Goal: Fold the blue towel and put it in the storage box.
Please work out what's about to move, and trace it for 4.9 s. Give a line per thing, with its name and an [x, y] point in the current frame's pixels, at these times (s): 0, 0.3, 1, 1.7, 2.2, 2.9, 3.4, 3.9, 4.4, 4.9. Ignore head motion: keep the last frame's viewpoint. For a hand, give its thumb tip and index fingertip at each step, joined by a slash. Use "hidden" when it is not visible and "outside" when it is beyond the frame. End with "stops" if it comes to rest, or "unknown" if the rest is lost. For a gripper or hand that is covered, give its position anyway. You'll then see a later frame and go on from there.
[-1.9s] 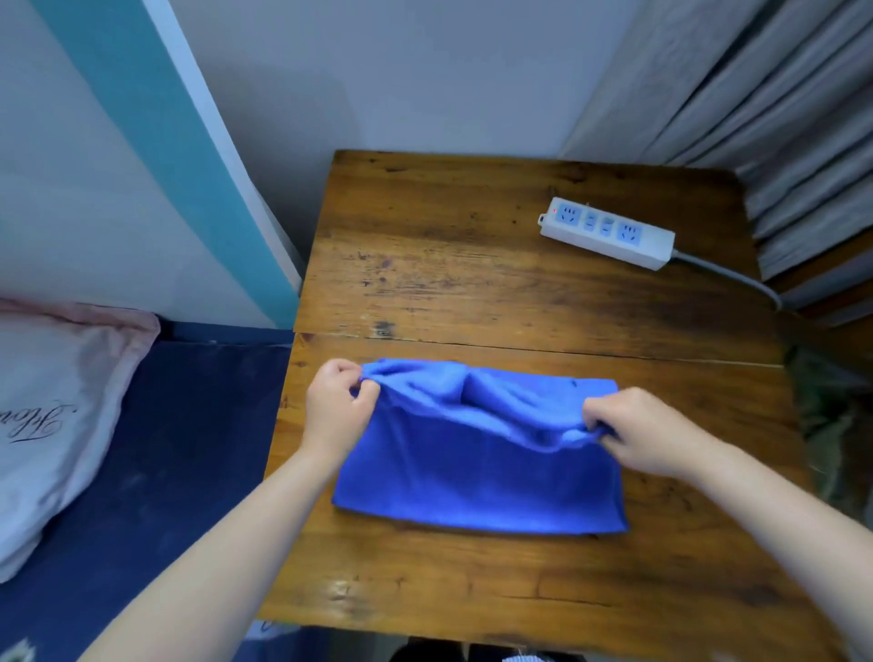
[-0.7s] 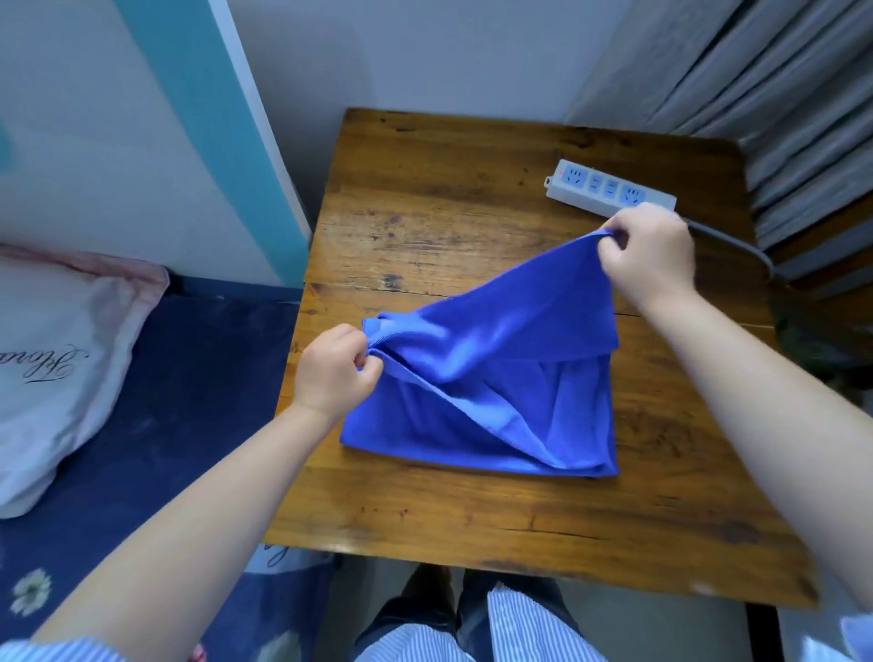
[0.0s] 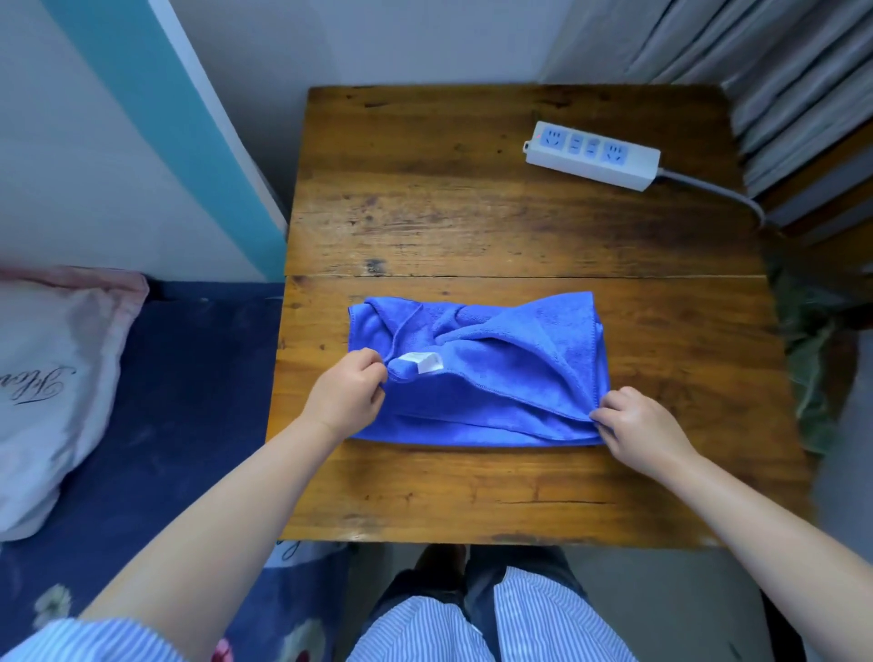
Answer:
blue towel: [480, 371] [479, 374] [480, 373] [475, 373] [476, 375] [489, 370] [603, 23] [602, 218] [543, 99] [496, 375]
left hand: [373, 385]/[370, 393] [354, 384]/[357, 391] [356, 409]/[347, 407] [326, 376]/[332, 370] [324, 356]/[336, 348] [289, 262]/[305, 262] outside outside outside [279, 406]/[293, 407]
right hand: [608, 444]/[605, 436] [617, 450]/[607, 436] [618, 457]/[619, 450] [618, 424]/[614, 422] [617, 404]/[613, 401] [703, 247]/[692, 241] outside outside outside [726, 385]/[706, 394]

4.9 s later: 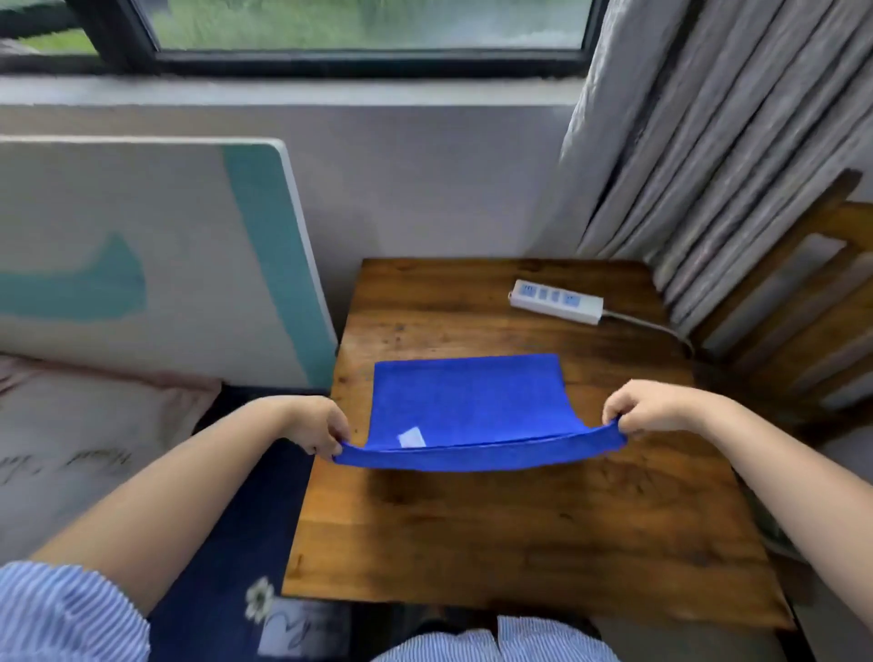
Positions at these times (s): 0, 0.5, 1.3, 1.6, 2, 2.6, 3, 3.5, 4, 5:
blue towel: [475, 416] [471, 449] [474, 430] [472, 434] [475, 430] [475, 430] [473, 436] [446, 419] [414, 427] [412, 428]
left hand: [333, 449]/[339, 456] [355, 437]/[357, 445] [377, 381]/[375, 389] [377, 385]/[373, 391] [391, 399]/[381, 387] [477, 450]/[457, 429] [478, 439]/[462, 410] [398, 456]/[387, 450] [332, 520]/[330, 523] [369, 427]/[374, 429]
right hand: [628, 435]/[614, 439] [601, 433]/[590, 440] [575, 388]/[569, 391] [569, 387]/[564, 390] [568, 398]/[580, 392] [566, 478]/[579, 483] [561, 473]/[573, 472] [478, 421]/[477, 419] [417, 466]/[414, 452] [439, 487]/[432, 443]

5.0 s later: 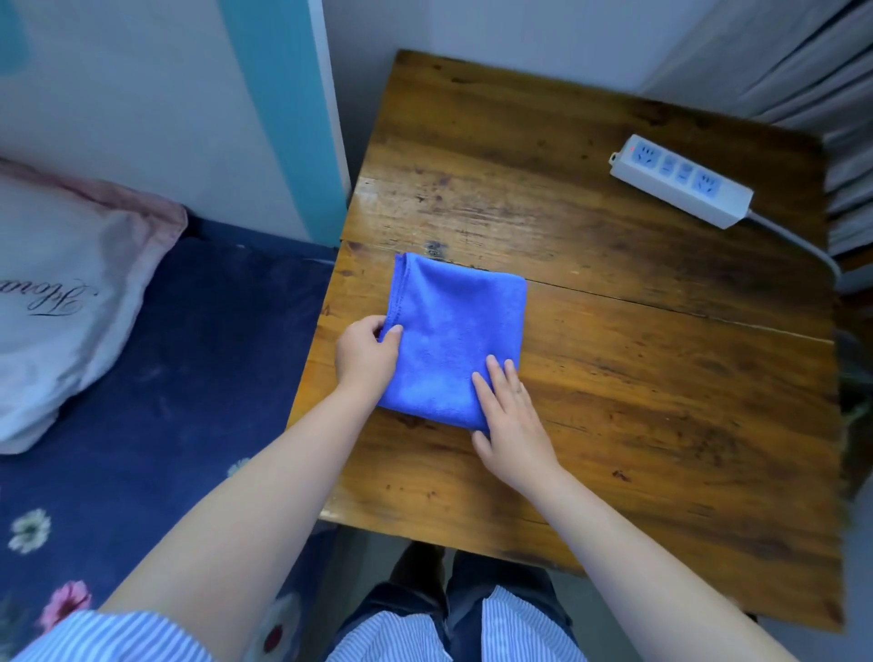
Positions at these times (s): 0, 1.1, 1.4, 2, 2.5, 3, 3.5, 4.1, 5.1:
blue towel: [453, 338] [457, 344] [399, 408] outside hidden hidden hidden outside outside
left hand: [391, 323]/[397, 325] [413, 402]/[418, 376] [362, 435]/[344, 390] outside outside unknown
right hand: [476, 419]/[474, 361] [508, 387]/[500, 359] [495, 409]/[475, 387] outside outside unknown

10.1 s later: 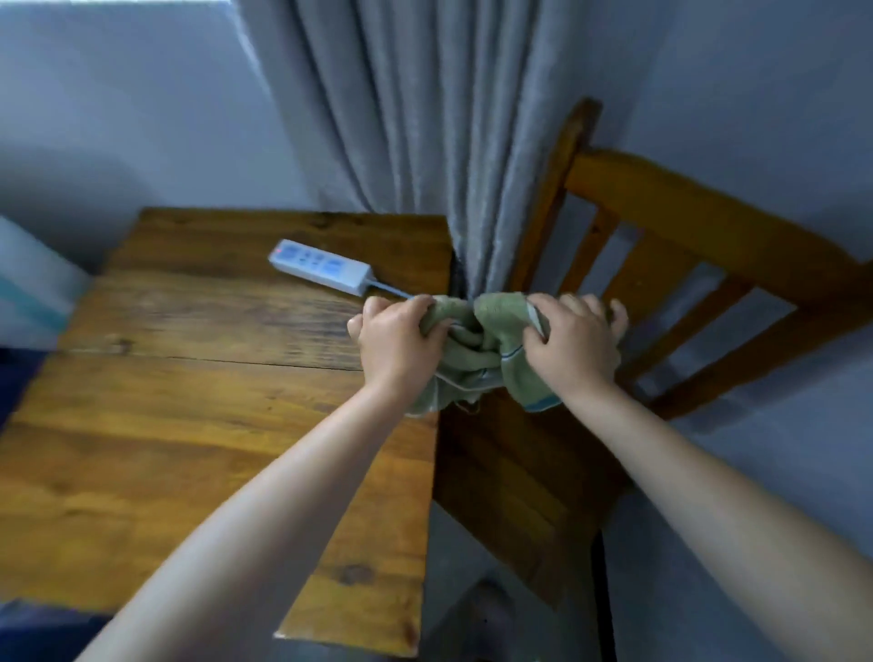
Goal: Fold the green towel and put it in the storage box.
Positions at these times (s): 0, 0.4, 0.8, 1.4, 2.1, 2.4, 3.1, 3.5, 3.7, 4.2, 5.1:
green striped towel: [477, 349] [151, 329] [141, 418] [171, 414] [72, 385] outside [96, 474] [106, 466] [113, 465] [105, 463] [50, 445]
left hand: [443, 312]/[431, 293] [65, 310]/[58, 288] [49, 492]/[55, 491] [112, 469]/[121, 488] outside outside outside outside/[1, 514] outside/[20, 496] outside outside
right hand: [533, 315]/[531, 292] [227, 314]/[223, 281] [201, 434]/[218, 431] [203, 363]/[226, 366] [184, 288]/[183, 293] [98, 208]/[107, 212] [176, 614]/[142, 612] [175, 542]/[185, 547] [155, 573]/[135, 579] [132, 569]/[123, 600] [145, 460]/[144, 480]

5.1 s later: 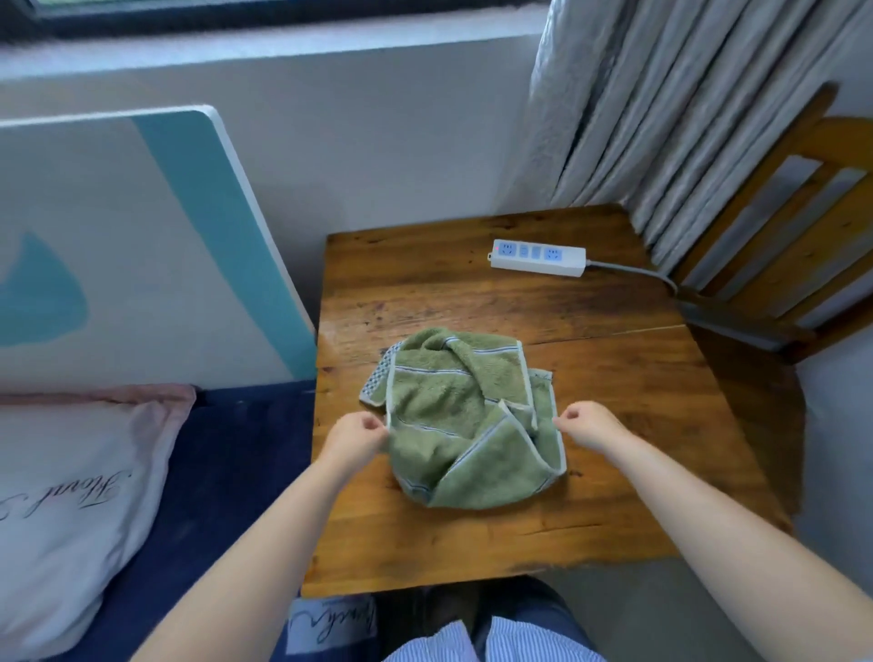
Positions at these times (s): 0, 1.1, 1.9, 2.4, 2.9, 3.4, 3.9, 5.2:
green striped towel: [464, 420] [474, 442] [469, 417] [453, 156] [459, 341] [467, 477] [468, 471] [469, 452]
left hand: [381, 428]/[384, 439] [374, 483]/[375, 498] [371, 419]/[373, 431] [252, 50]/[269, 68] [310, 342]/[307, 361] [333, 590]/[326, 595] [386, 465]/[378, 471] [381, 419]/[383, 420]
right hand: [550, 418]/[557, 434] [583, 500]/[589, 512] [566, 386]/[571, 404] [620, 14]/[606, 19] [591, 336]/[600, 352] [618, 570]/[615, 576] [570, 432]/[558, 426] [536, 366]/[533, 372]

